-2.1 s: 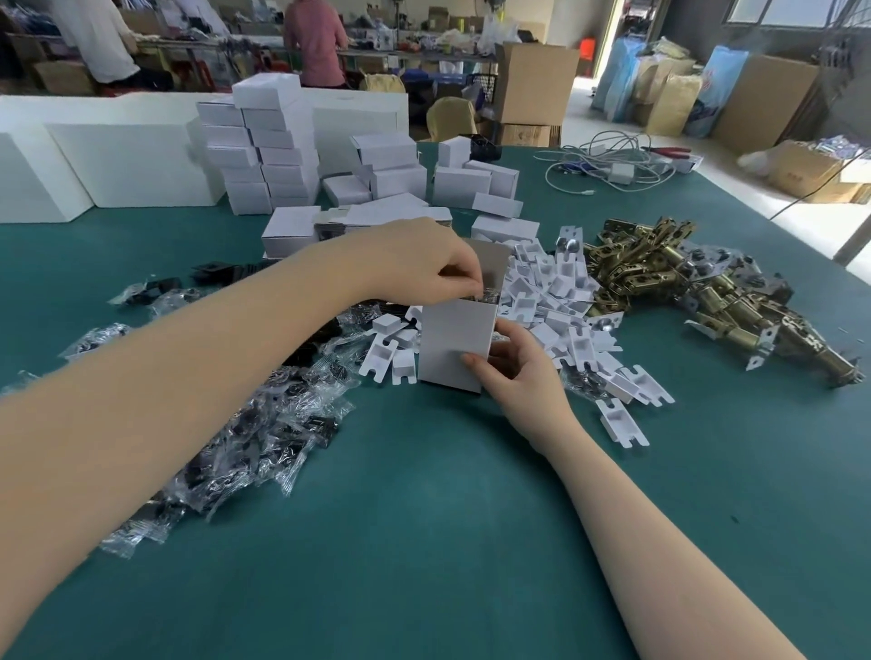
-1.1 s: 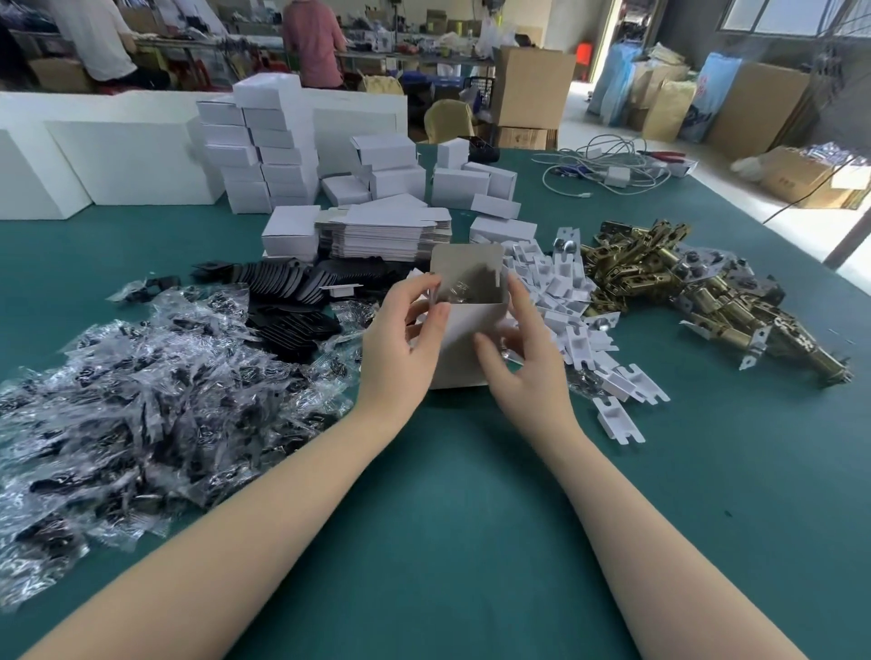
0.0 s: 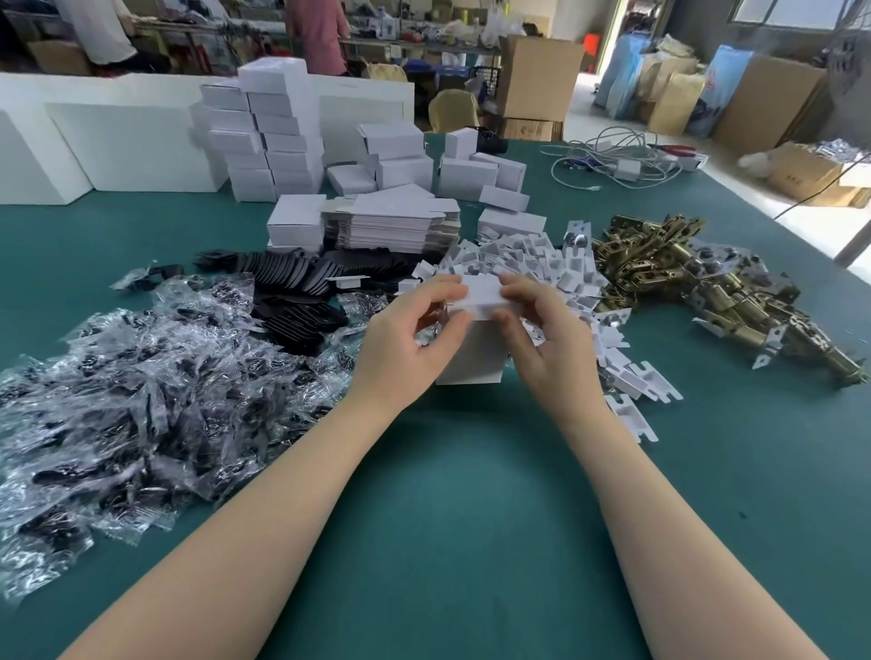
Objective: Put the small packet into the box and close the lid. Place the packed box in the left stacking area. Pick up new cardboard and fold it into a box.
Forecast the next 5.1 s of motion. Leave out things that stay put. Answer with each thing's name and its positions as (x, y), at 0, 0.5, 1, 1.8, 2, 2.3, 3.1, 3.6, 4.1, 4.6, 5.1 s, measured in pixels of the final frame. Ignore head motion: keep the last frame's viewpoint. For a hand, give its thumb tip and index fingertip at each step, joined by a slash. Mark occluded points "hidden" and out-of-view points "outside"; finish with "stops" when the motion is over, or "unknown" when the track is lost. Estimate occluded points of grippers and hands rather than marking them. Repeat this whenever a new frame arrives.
white cardboard box: (472, 337) (472, 338) (479, 329) (481, 338) (491, 360) (481, 361) (280, 190) (290, 199) stops
white folding cardboard box blank: hidden hidden hidden hidden hidden hidden (392, 203) (392, 203) (400, 204) (432, 93) (487, 313)
left hand: (465, 311)/(468, 288) (462, 301)/(468, 283) (463, 325)/(462, 275) (443, 325)/(438, 297) (451, 340)/(455, 344) (443, 339)/(445, 348) (264, 177)/(254, 186) (278, 197)/(257, 223) (406, 235)/(394, 200) (396, 123)/(400, 154) (460, 311)/(481, 311)
right hand: (498, 309)/(499, 291) (498, 302)/(504, 295) (469, 358)/(491, 285) (508, 322)/(517, 312) (509, 321)/(521, 324) (524, 309)/(511, 313) (496, 335)/(490, 328) (499, 334)/(492, 327) (498, 334)/(491, 327) (500, 333)/(493, 329) (517, 321)/(508, 316)

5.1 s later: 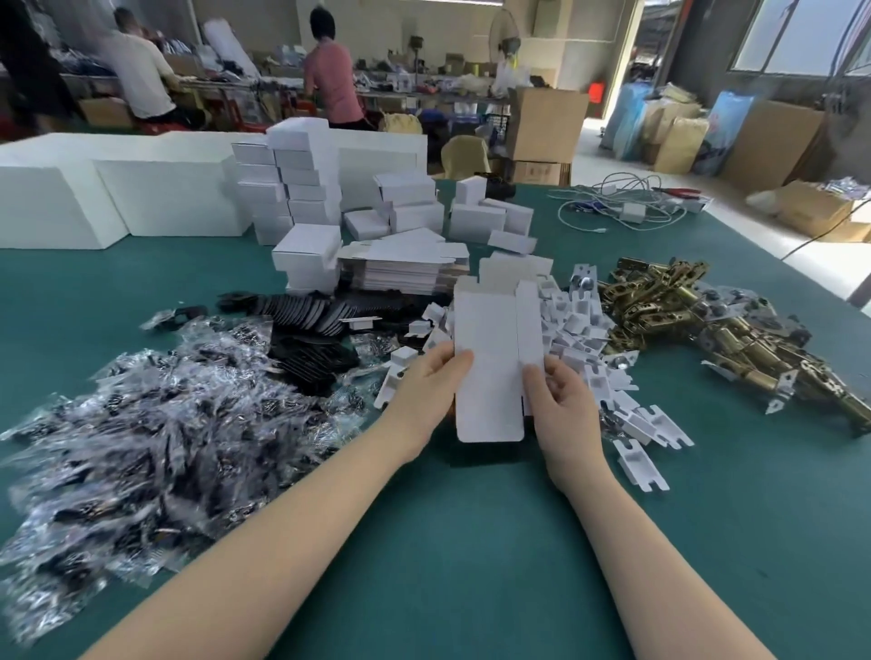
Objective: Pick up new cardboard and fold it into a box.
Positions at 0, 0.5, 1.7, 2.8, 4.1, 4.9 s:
white folding cardboard box blank: (495, 357) (482, 350) (474, 342) (457, 333) (473, 354) (478, 395)
left hand: (469, 354)/(489, 354) (450, 359)/(462, 336) (433, 342)/(478, 349) (457, 390)/(450, 339) (445, 359)/(431, 334) (436, 347)/(438, 376)
right hand: (525, 364)/(517, 359) (515, 369)/(530, 339) (485, 395)/(486, 350) (483, 383)/(500, 332) (496, 409)/(476, 365) (511, 357)/(519, 401)

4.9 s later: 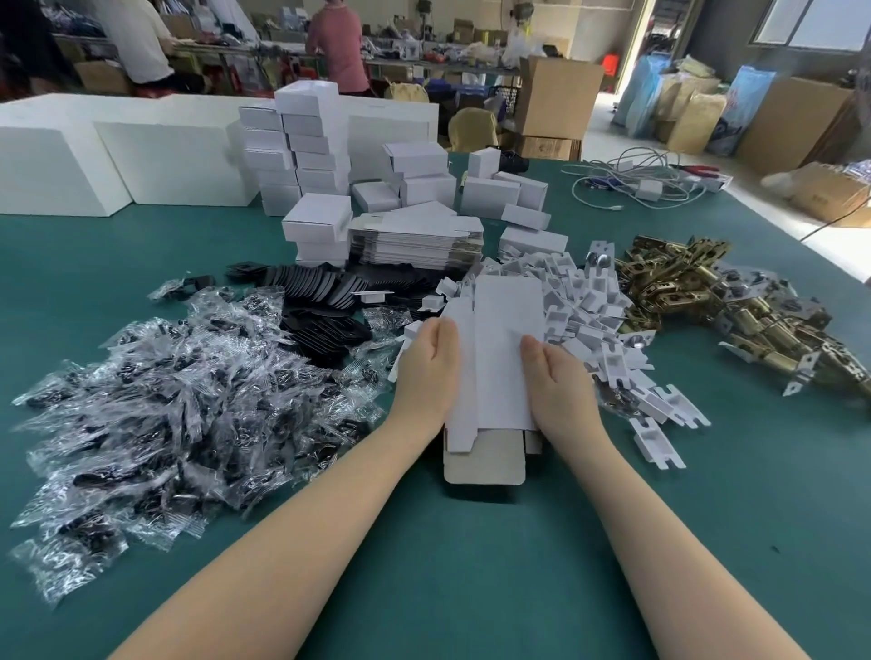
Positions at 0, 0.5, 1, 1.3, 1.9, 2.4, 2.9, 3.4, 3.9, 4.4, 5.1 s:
white folding cardboard box blank: (493, 370) (487, 390) (485, 324) (493, 322) (502, 336) (499, 338) (496, 336) (477, 329) (494, 331) (498, 335) (514, 291)
left hand: (451, 321)/(453, 351) (448, 324)/(447, 357) (447, 326)/(466, 324) (476, 329)/(453, 291) (458, 352)/(482, 319) (482, 355)/(487, 312) (489, 361)/(487, 330) (457, 336)/(456, 315) (477, 348)/(488, 337) (481, 341)/(486, 337) (511, 388)/(481, 300)
right hand: (526, 333)/(535, 378) (535, 333)/(535, 374) (522, 339)/(502, 332) (508, 348)/(526, 314) (531, 330)/(518, 321) (533, 368)/(518, 329) (519, 357)/(529, 333) (509, 377)/(497, 356) (506, 361)/(523, 321) (523, 339)/(526, 349) (526, 347)/(555, 332)

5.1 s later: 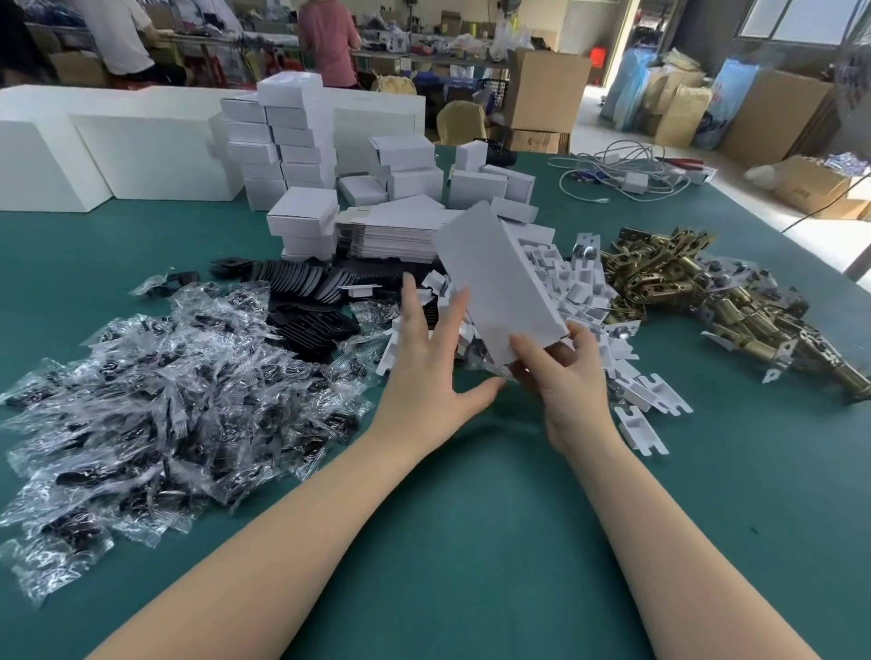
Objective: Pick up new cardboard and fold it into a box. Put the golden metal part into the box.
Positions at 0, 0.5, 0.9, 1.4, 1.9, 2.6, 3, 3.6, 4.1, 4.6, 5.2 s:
white folding cardboard box blank: (499, 283) (487, 347) (492, 350) (485, 347) (483, 342) (481, 310) (484, 332) (481, 338) (481, 340) (479, 334) (475, 334)
golden metal latch: (754, 348) (754, 348) (754, 348) (754, 348) (754, 348) (754, 348) (754, 348) (754, 348) hidden hidden (768, 216)
left hand: (498, 378)/(467, 292) (481, 395)/(461, 309) (481, 395)/(462, 312) (481, 392)/(457, 308) (478, 384)/(457, 302) (482, 347)/(473, 315) (478, 369)/(462, 326) (471, 381)/(460, 336) (470, 383)/(464, 334) (465, 377)/(461, 335) (465, 373)/(457, 333)
right hand: (512, 338)/(540, 323) (527, 321)/(526, 297) (537, 321)/(530, 301) (523, 324)/(516, 296) (485, 347)/(504, 294) (532, 324)/(505, 319) (484, 358)/(507, 323) (671, 311)/(667, 283) (733, 335)/(723, 330) (724, 334)/(730, 335) (768, 191)/(789, 183)

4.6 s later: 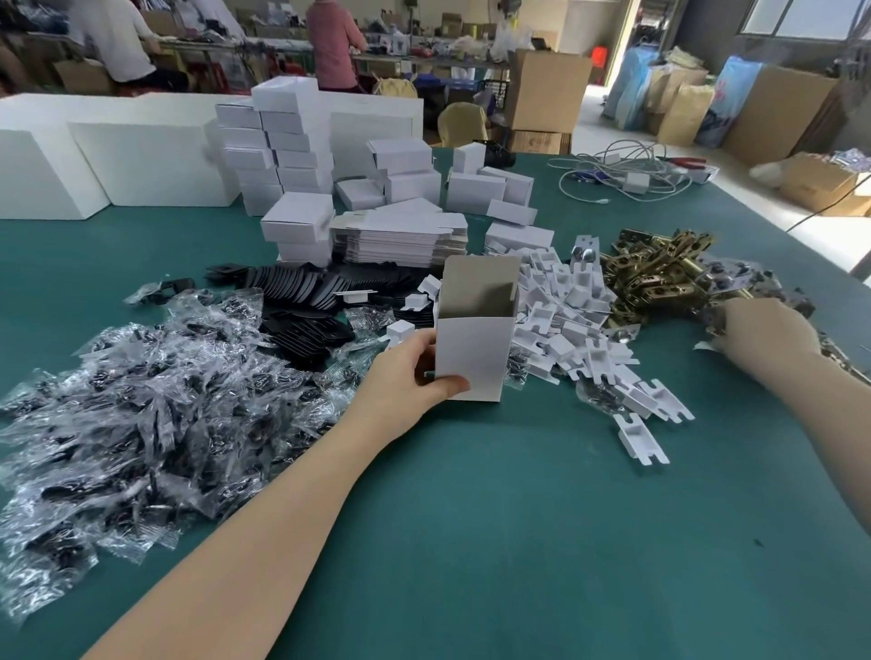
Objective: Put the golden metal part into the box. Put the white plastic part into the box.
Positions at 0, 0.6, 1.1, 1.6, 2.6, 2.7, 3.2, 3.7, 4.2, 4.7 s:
golden metal latch: hidden (771, 218) (476, 256) hidden hidden hidden hidden hidden hidden hidden
white plastic part: hidden hidden hidden hidden hidden hidden hidden (547, 308) (486, 273) hidden
left hand: (462, 384)/(457, 342) (461, 380)/(453, 339) (458, 379)/(453, 339) (460, 381)/(457, 341) (383, 278)/(387, 260) (387, 290)/(390, 259) (470, 379)/(458, 329) (460, 382)/(461, 333) stops
right hand: (728, 338)/(734, 339) (771, 192)/(793, 183) (486, 243)/(491, 220) (482, 313)/(482, 309) (504, 332)/(501, 319) (469, 347)/(478, 330) (546, 309)/(558, 289) (543, 307)/(553, 303) (501, 267)/(499, 271) (512, 286)/(495, 263)

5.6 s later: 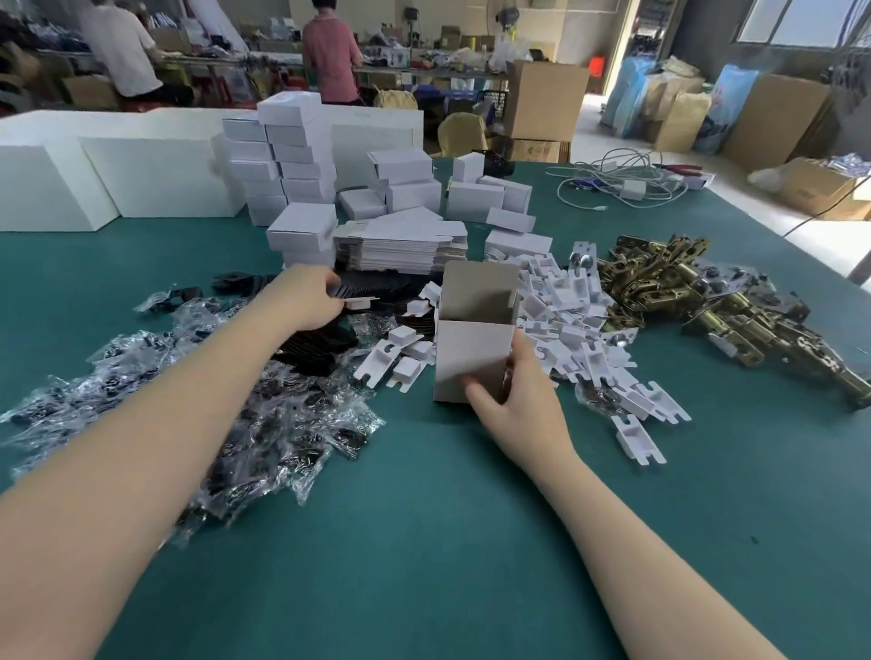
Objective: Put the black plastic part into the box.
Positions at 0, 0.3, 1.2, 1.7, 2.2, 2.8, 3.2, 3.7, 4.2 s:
flat black plastic plate: hidden hidden hidden hidden hidden (321, 283) (345, 261) (473, 273) (480, 313)
left hand: (336, 303)/(336, 282) (330, 311)/(310, 303) (331, 312)/(339, 316) (325, 330)/(334, 325) (319, 320)/(315, 320) (324, 275)/(330, 264) (347, 276)/(352, 249) (474, 268)/(485, 258) (487, 305)/(500, 306)
right hand: (468, 381)/(495, 327) (467, 378)/(479, 338) stops

